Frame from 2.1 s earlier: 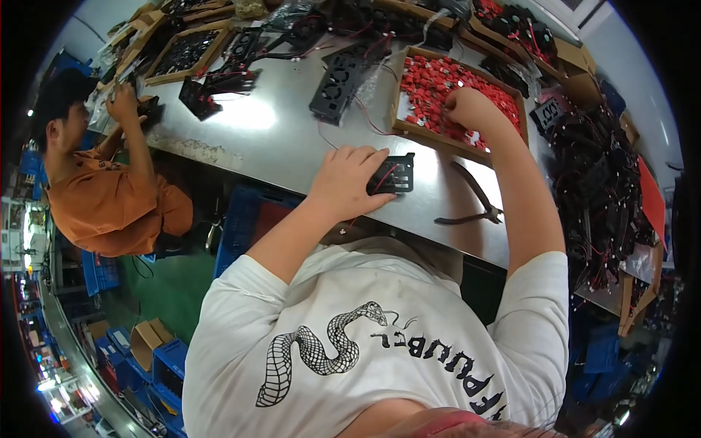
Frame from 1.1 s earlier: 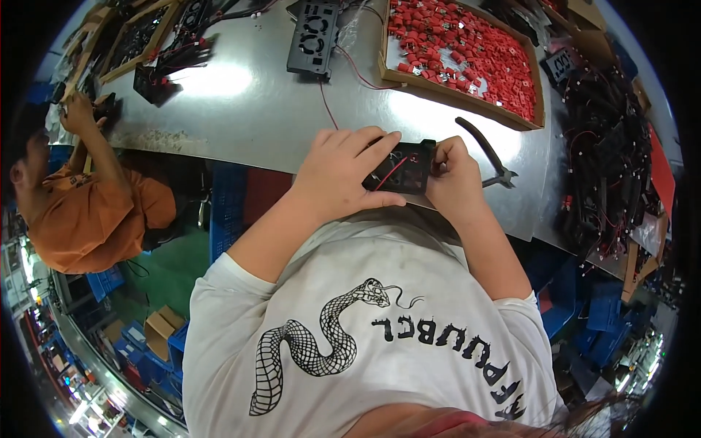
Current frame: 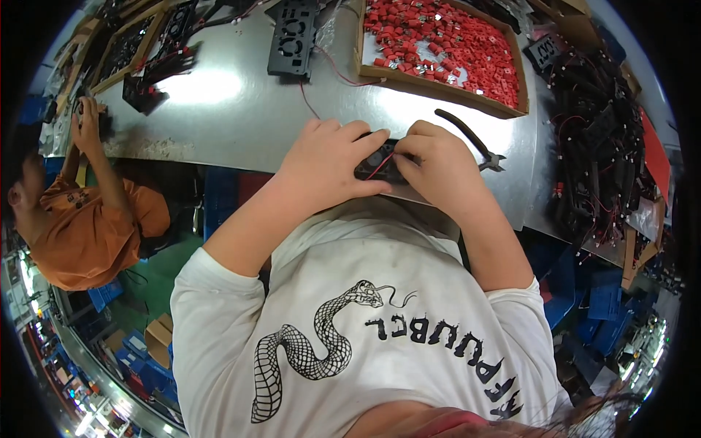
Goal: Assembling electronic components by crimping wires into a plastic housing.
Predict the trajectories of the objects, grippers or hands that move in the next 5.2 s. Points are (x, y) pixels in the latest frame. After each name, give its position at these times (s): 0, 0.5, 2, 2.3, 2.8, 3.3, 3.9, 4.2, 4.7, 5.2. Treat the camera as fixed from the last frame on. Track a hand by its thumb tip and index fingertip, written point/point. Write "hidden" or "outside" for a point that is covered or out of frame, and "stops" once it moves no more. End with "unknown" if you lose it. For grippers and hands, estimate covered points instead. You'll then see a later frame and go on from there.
dark-handled pliers: (480, 150) (480, 150) (480, 150) (480, 150) (480, 150) (480, 150) (480, 150) (480, 150) (498, 126) (445, 137)
small red connector: hidden (462, 75) hidden (413, 135) (397, 150) (399, 151) (399, 155) (401, 156) stops
right hand: (404, 157)/(404, 152) (460, 76)/(460, 71) (404, 152)/(398, 145) (418, 146)/(414, 137) (405, 161)/(402, 155) (405, 162)/(403, 155) (411, 168)/(411, 168) (445, 188)/(461, 108) (552, 118)/(480, 77) (567, 122)/(451, 122)

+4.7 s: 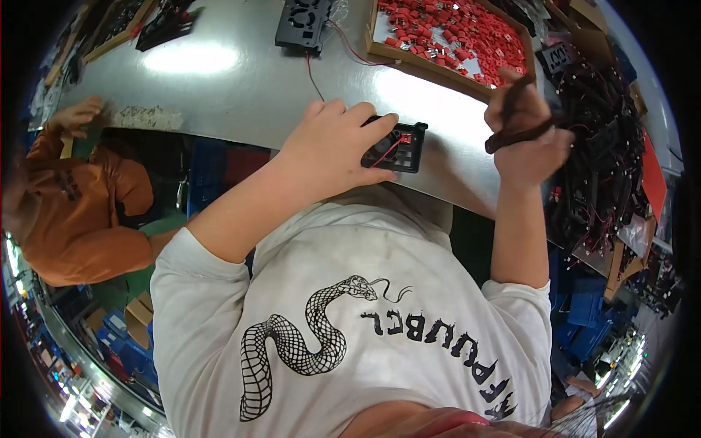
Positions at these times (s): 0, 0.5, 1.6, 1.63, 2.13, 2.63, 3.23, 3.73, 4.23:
black plastic fan housing with wires: (386, 145) (388, 147) (388, 142) (385, 146) (390, 151) (398, 153) (382, 150) (392, 156) (392, 158)
dark-handled pliers: (515, 123) (463, 123) (460, 123) (461, 126) (462, 147) (470, 157) (437, 125) (445, 149) (440, 151)
left hand: (385, 173)/(391, 119) (387, 174)/(394, 121) (386, 170)/(394, 117) (386, 170)/(394, 117) (389, 181)/(393, 125) (394, 184)/(398, 128) (376, 175)/(391, 133) (386, 182)/(399, 128) (381, 181)/(398, 131)
right hand: (569, 123)/(499, 71) (590, 131)/(472, 111) (543, 138)/(442, 121) (548, 142)/(447, 121) (563, 198)/(498, 113) (556, 210)/(502, 118) (507, 115)/(406, 134) (523, 239)/(462, 121) (515, 242)/(460, 123)

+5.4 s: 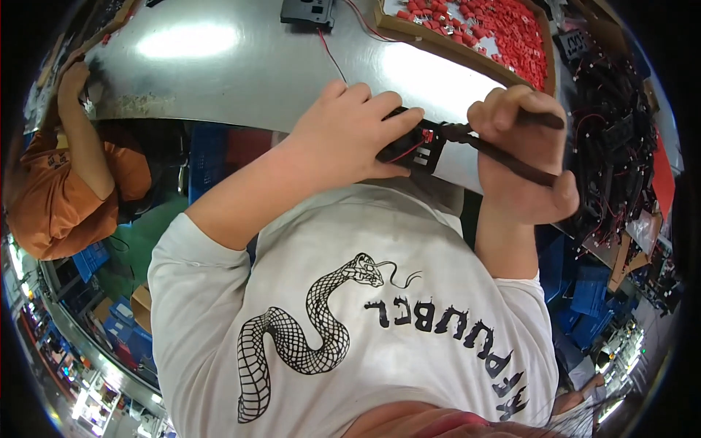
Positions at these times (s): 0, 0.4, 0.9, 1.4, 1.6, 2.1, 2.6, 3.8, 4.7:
black plastic fan housing with wires: (403, 142) (403, 143) (406, 141) (407, 143) (410, 141) (412, 150) (127, 37) (131, 25) (131, 25)
black plastic fan housing with wires: (308, 11) (308, 11) (308, 11) (308, 11) (308, 11) (308, 11) (308, 11) (229, 9) (354, 81)
dark-handled pliers: (493, 138) (492, 136) (492, 162) (490, 163) (496, 161) (536, 201) (514, 167) (534, 142) (534, 142)
small red connector: (427, 136) (426, 136) (425, 137) (424, 136) (427, 133) (431, 141) (129, 29) hidden hidden
left hand: (395, 174)/(414, 122) (396, 171)/(415, 117) (398, 172)/(416, 117) (398, 172)/(414, 118) (400, 172)/(415, 119) (388, 171)/(413, 121) (151, 29)/(120, 36) (223, 70)/(233, 20) (351, 111)/(341, 54)
right hand: (584, 201)/(528, 100) (580, 183)/(533, 92) (555, 259)/(528, 166) (562, 247)/(538, 136) (571, 228)/(541, 148) (546, 291)/(574, 213) (473, 159)/(508, 128) (541, 80)/(549, 69) (472, 33)/(477, 22)

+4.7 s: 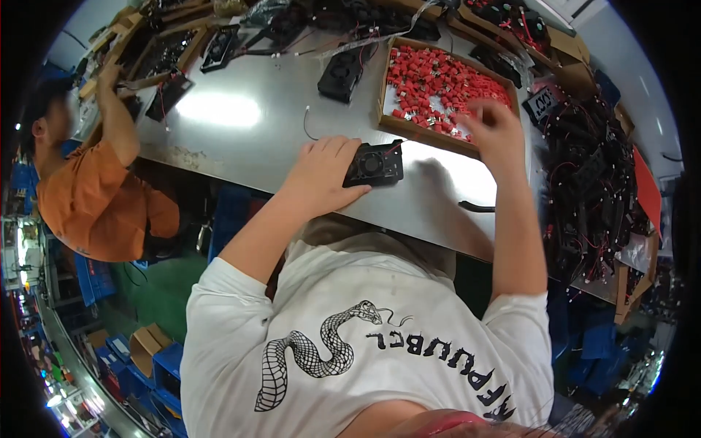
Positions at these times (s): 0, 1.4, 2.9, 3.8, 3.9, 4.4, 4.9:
black plastic fan housing with wires: (367, 164) (402, 202) stops
small red connector: hidden hidden (460, 122) (425, 193) (426, 194) stops
left hand: (364, 188)/(359, 142) (396, 231)/(412, 189) (401, 225)/(408, 179) (402, 224)/(412, 180) stops
right hand: (457, 120)/(462, 110) (426, 209)/(442, 205) (472, 128)/(470, 121) (431, 200)/(429, 190) (430, 200)/(430, 191) (429, 206)/(432, 195) (428, 206)/(431, 195)

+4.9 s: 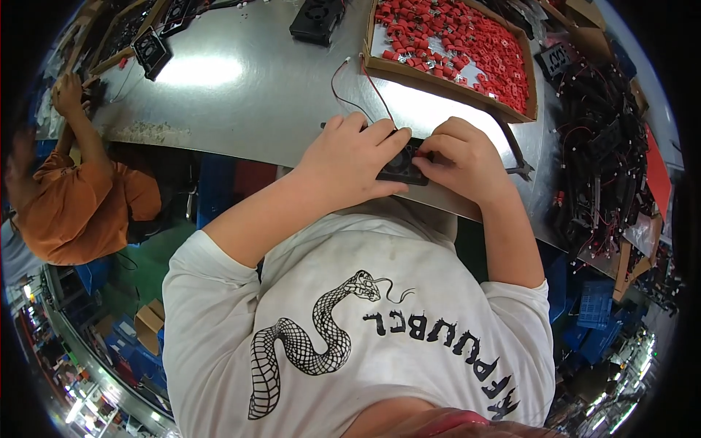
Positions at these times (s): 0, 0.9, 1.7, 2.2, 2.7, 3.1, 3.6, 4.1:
black plastic fan housing with wires: (394, 159) (395, 160) (409, 159) stops
dark-handled pliers: (513, 158) (513, 158) (505, 162) (486, 165) (481, 151) (503, 166) (479, 167) (478, 167)
left hand: (396, 186)/(405, 136) (395, 186)/(406, 136) (403, 183)/(420, 136) (403, 190)/(422, 142) (401, 190)/(417, 141) stops
right hand: (424, 162)/(427, 150) (432, 165)/(434, 140) (584, 182)/(510, 157) (565, 212)/(487, 181) (541, 173)/(468, 159) (574, 202)/(493, 157) (551, 193)/(502, 130) (542, 206)/(496, 133)

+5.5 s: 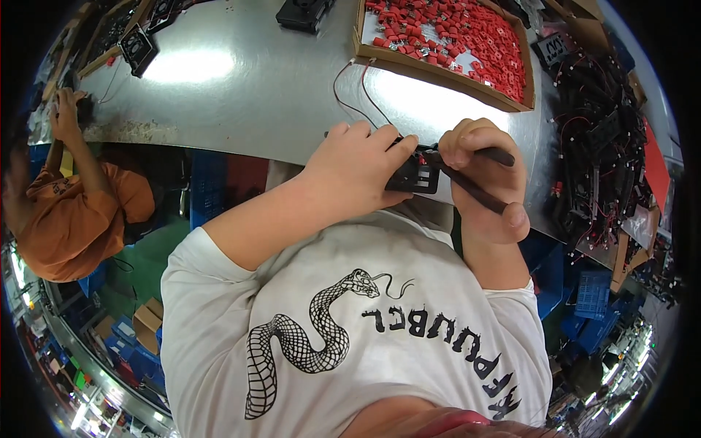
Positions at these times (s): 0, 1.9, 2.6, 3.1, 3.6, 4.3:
black plastic fan housing with wires: (404, 168) (403, 171) (403, 167) (402, 164) (398, 170) (602, 142)
dark-handled pliers: (466, 170) (478, 184) (479, 171) (473, 189) (472, 170) (463, 149)
left hand: (399, 193)/(411, 142) (396, 196)/(419, 151) (396, 192)/(418, 146) (396, 190)/(416, 145) (395, 196)/(416, 148) (267, 110)/(249, 70)
right hand: (519, 222)/(461, 134) (531, 219)/(451, 180) (553, 215)/(515, 144) (535, 277)/(507, 187) (563, 202)/(518, 153) (585, 168)/(604, 171)

